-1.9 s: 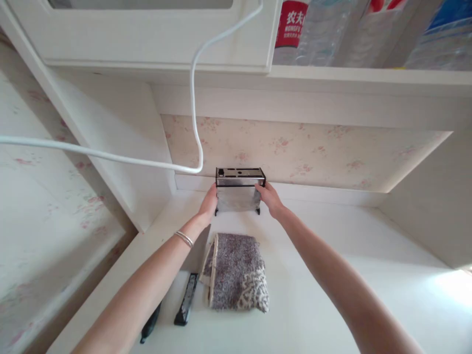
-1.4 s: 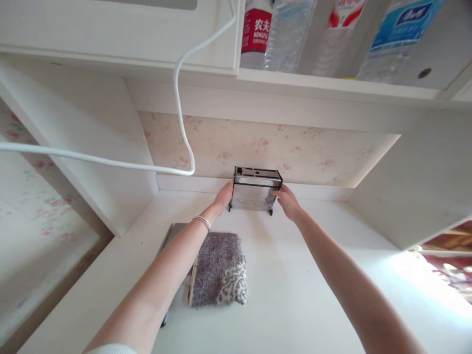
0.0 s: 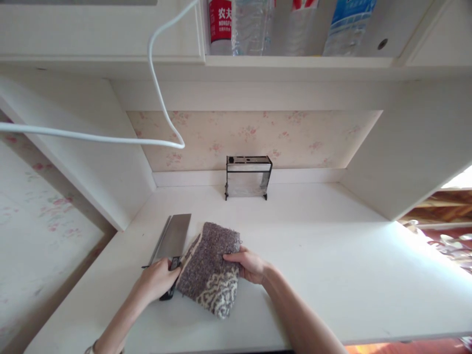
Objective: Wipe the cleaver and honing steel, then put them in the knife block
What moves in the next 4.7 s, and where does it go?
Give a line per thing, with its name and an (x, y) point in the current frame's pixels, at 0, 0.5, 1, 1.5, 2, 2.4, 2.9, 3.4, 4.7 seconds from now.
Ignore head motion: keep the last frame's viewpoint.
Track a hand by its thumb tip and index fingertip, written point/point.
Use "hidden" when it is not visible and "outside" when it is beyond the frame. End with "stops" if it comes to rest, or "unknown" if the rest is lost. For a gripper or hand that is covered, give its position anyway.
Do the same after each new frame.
cleaver with dark handle: (173, 251) (199, 230) (219, 226) (225, 229) (230, 228) (233, 226) (234, 238) (244, 245) (227, 219)
gray-brown patterned cloth: (212, 268) (242, 227) (251, 223) (249, 232) (240, 244) (240, 243) (251, 235) (277, 227) hidden
left hand: (180, 266)/(171, 275) (199, 254)/(199, 250) (224, 253)/(219, 249) (229, 260)/(225, 257) (235, 270)/(232, 258) (238, 271)/(237, 257) (234, 271)/(237, 257) (236, 268)/(231, 272) (220, 246)/(214, 241)
right hand: (224, 259)/(220, 249) (247, 232)/(248, 224) (258, 229)/(253, 220) (258, 231)/(250, 230) (235, 244)/(232, 241) (236, 239)/(236, 236) (249, 227)/(246, 228) (274, 218)/(271, 218) unknown

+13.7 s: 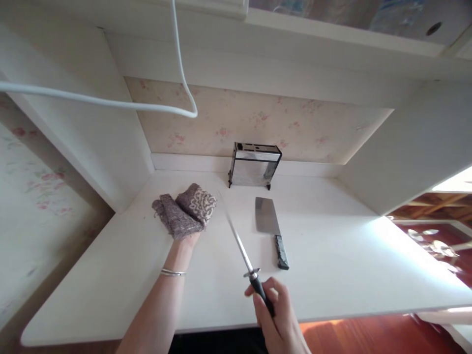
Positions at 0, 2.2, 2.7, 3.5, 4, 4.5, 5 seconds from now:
honing steel with black handle: (249, 265) (211, 244) (231, 278) (245, 233) (241, 239) stops
gray-brown patterned cloth: (184, 210) hidden (197, 217) (201, 215) (208, 217) (226, 226) (305, 237)
right hand: (258, 295)/(258, 288) (219, 264)/(211, 249) (247, 313)/(243, 297) (242, 258)/(239, 246) (239, 251)/(238, 244) (250, 235)/(250, 218) (324, 227)/(319, 208)

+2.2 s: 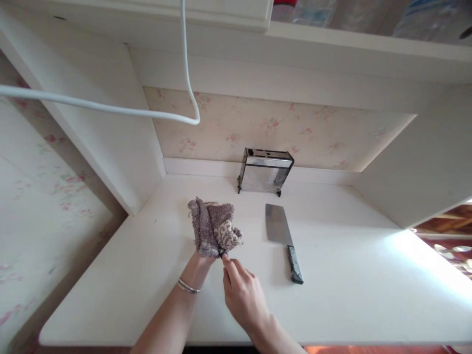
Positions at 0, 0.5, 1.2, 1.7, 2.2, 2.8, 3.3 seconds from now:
honing steel with black handle: (221, 251) (241, 289) (256, 242) (251, 247) stops
gray-brown patterned cloth: hidden (210, 225) (213, 222) (219, 224) (239, 235) (322, 250) (340, 258)
right hand: (230, 273)/(222, 257) (261, 330)/(256, 312) (253, 269)/(250, 256) (251, 261)/(249, 253) (264, 246)/(262, 227) (343, 241)/(337, 219) (354, 258)/(348, 244)

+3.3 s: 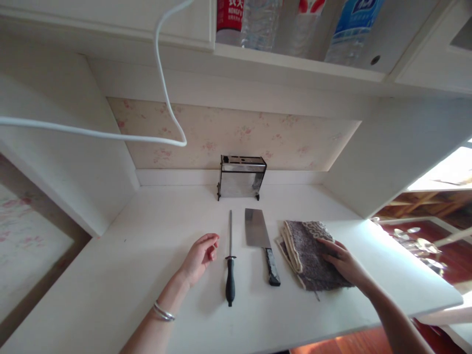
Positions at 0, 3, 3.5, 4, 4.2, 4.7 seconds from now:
steel knife block with black frame: (242, 177) (281, 177) stops
cleaver with dark handle: (261, 241) (261, 241) (264, 240) (283, 219) (315, 205) (376, 138)
left hand: (218, 239)/(219, 239) (222, 239)/(223, 243) (226, 241)/(227, 245) (273, 176)/(271, 171) (275, 170)/(273, 167) (267, 167)/(271, 162)
right hand: (324, 253)/(320, 240) (304, 177)/(303, 179) (285, 267)/(269, 263) (285, 239)/(284, 236) (324, 212)/(319, 210) (400, 141)/(399, 142)

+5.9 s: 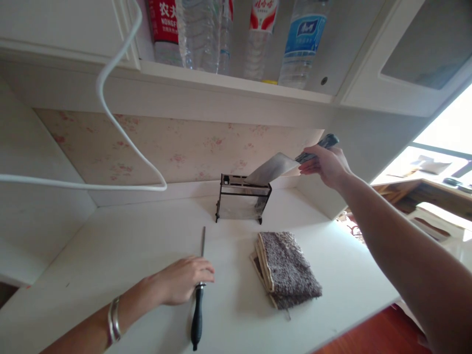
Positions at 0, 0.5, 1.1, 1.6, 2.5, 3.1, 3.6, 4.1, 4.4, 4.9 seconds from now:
steel knife block with black frame: (243, 199) (243, 199) (243, 199) (243, 199) (243, 199) (243, 197) (250, 191) stops
cleaver with dark handle: (283, 165) (263, 181) (266, 184) (266, 176) stops
honing steel with black handle: (201, 282) (200, 285) (216, 163) (230, 150) (248, 172) stops
left hand: (197, 279)/(217, 283) (204, 287)/(205, 298) (213, 158)/(210, 153) (230, 142)/(227, 139) (252, 176)/(248, 174) (215, 196)/(215, 192) (235, 217)/(233, 201) (215, 237)/(216, 231) (190, 269)/(192, 267) (181, 288)/(184, 283)
right hand: (303, 150)/(302, 155) (268, 164)/(271, 170) (261, 177)/(264, 178) (282, 187)/(281, 186) (267, 197)/(268, 192) (258, 214)/(263, 200) (263, 200)/(267, 188) (275, 244)/(269, 236) (288, 297)/(275, 264) (291, 278)/(284, 261)

